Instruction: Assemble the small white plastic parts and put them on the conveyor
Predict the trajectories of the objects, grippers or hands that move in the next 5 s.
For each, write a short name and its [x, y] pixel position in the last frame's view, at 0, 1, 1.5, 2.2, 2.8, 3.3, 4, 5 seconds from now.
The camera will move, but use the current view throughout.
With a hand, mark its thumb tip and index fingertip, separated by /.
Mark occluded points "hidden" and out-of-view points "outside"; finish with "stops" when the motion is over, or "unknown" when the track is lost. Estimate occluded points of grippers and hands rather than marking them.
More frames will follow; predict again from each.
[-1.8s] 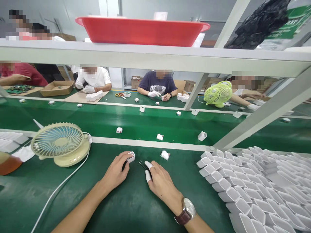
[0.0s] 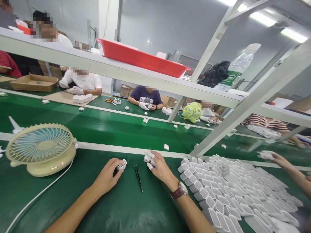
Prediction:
white plastic charger shell: [122, 164] [131, 165] [138, 167] [134, 169] [133, 168] [129, 167] [124, 164] [130, 145]
black tweezers: [138, 177] [147, 172] [149, 173] [144, 176] [143, 174] [140, 174] [140, 178] hidden
left hand: [121, 167]/[125, 164] [127, 166]/[127, 159] [133, 177]/[130, 160] [132, 177]/[130, 163] [132, 174]/[129, 165] [130, 171]/[126, 162] [122, 169]/[121, 162] [126, 145]/[125, 141]
right hand: [150, 161]/[147, 158] [139, 173]/[134, 165] [137, 174]/[136, 164] [136, 174]/[132, 174] [138, 172]/[133, 174] [138, 174]/[133, 168] [136, 174]/[133, 167] [134, 176]/[132, 171]

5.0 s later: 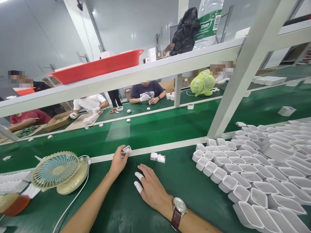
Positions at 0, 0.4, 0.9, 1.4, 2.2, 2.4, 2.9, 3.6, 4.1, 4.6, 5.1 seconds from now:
white plastic charger shell: [127, 150] [133, 146] [142, 140] stops
black tweezers: hidden hidden hidden hidden [144, 177] [143, 176] [143, 172] [146, 173] [148, 174] [162, 174] [168, 172]
white plastic charger shell: hidden [245, 214] [251, 217] [152, 164] [122, 171] stops
left hand: [128, 151]/[126, 146] [141, 142]/[139, 142] outside/[246, 225] [154, 171]/[154, 172] [112, 169]/[112, 163] [113, 169]/[113, 164] [111, 169]/[111, 166] [114, 168]/[114, 166] [113, 166]/[114, 167] [108, 168]/[111, 167] [109, 168]/[111, 167]
right hand: [138, 179]/[136, 175] [135, 184]/[136, 175] [136, 184]/[138, 177] [138, 186]/[135, 178] [141, 174]/[137, 164] [142, 172]/[138, 165] [142, 171]/[138, 162] [143, 172]/[138, 165] [144, 170]/[139, 166] [158, 169]/[153, 162] [172, 163]/[168, 160]

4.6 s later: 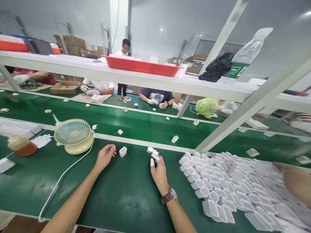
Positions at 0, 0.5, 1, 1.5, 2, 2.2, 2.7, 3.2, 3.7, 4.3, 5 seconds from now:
black tweezers: [155, 162] [161, 163] [165, 163] [170, 163] hidden hidden hidden [169, 167] stops
white plastic charger shell: [123, 151] [123, 151] [123, 151] [124, 151] [123, 151] [123, 150] [123, 151] [123, 150] [128, 155] [128, 156] [129, 158]
small white circuit module: [120, 132] [120, 132] [120, 132] [120, 132] [120, 132] [120, 132] [128, 132] [137, 144] [145, 140] [136, 133] [130, 135]
left hand: [116, 144]/[116, 145] [116, 145]/[115, 145] [120, 146]/[119, 145] [121, 147]/[120, 144] [122, 150]/[121, 146] [123, 153]/[123, 146] [123, 153]/[125, 148] [126, 154]/[125, 142] [130, 156]/[130, 148] [129, 157]/[132, 148] [129, 160]/[133, 150]
right hand: [154, 158]/[151, 152] [165, 158]/[161, 155] [165, 158]/[164, 155] [169, 162]/[167, 157] [158, 153]/[154, 147] [149, 143]/[148, 138] [137, 146]/[133, 142] [135, 159]/[136, 153] [142, 159]/[139, 150] [139, 158]/[137, 149] [138, 163]/[136, 149]

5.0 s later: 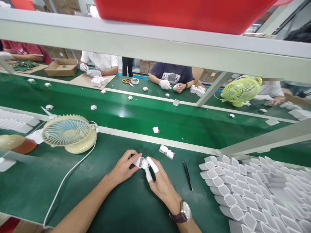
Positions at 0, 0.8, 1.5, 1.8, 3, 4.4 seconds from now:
left hand: [139, 165]/[143, 153] [140, 166]/[143, 155] [141, 168]/[145, 155] [140, 166]/[141, 159] [140, 167]/[141, 167] [141, 168]/[141, 160]
right hand: [150, 171]/[147, 156] [150, 172]/[145, 157] [146, 171]/[146, 155] [148, 170]/[146, 159] [149, 170]/[144, 162] [146, 171]/[140, 162]

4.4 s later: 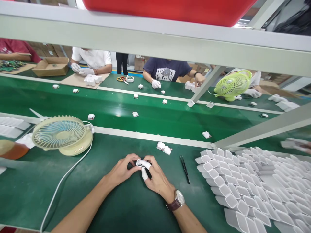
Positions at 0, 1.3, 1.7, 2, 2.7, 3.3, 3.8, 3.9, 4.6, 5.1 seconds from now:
white plastic charger shell: [140, 163] [140, 157] [138, 155] [143, 162] [140, 161] [140, 163] [145, 161] [143, 157] [179, 137] [220, 143]
left hand: [139, 166]/[139, 158] [137, 164]/[140, 158] [135, 154]/[136, 151] [137, 155]/[139, 158] [142, 161]/[139, 166] [142, 165]/[139, 164] [135, 155]/[135, 151] [134, 152]/[133, 150] [169, 135]/[169, 130] [239, 231]/[239, 224]
right hand: [144, 168]/[138, 160] [149, 162]/[146, 158] [145, 167]/[143, 154] [144, 167]/[143, 156] [143, 167]/[144, 160] [143, 169]/[142, 160] [144, 168]/[141, 155] [143, 169]/[140, 158] [138, 172]/[138, 166] [138, 172]/[138, 166]

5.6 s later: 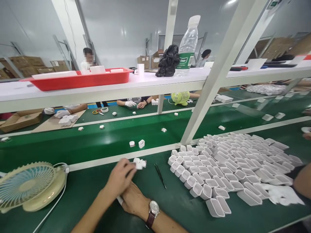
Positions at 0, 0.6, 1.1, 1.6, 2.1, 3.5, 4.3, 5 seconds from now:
white plastic charger shell: [156, 190] [109, 176] [111, 177] [111, 176] [111, 176] [110, 180] [113, 181] [114, 181]
small white circuit module: [132, 144] [132, 144] [132, 144] [139, 144] [101, 177] [98, 175] [84, 173] [81, 173]
right hand: [118, 194]/[114, 190] [137, 170]/[132, 162] [143, 164]/[142, 155] [140, 143]/[142, 138] [123, 178]/[117, 167] [123, 181]/[117, 172] [121, 183]/[114, 171] [120, 185]/[113, 172]

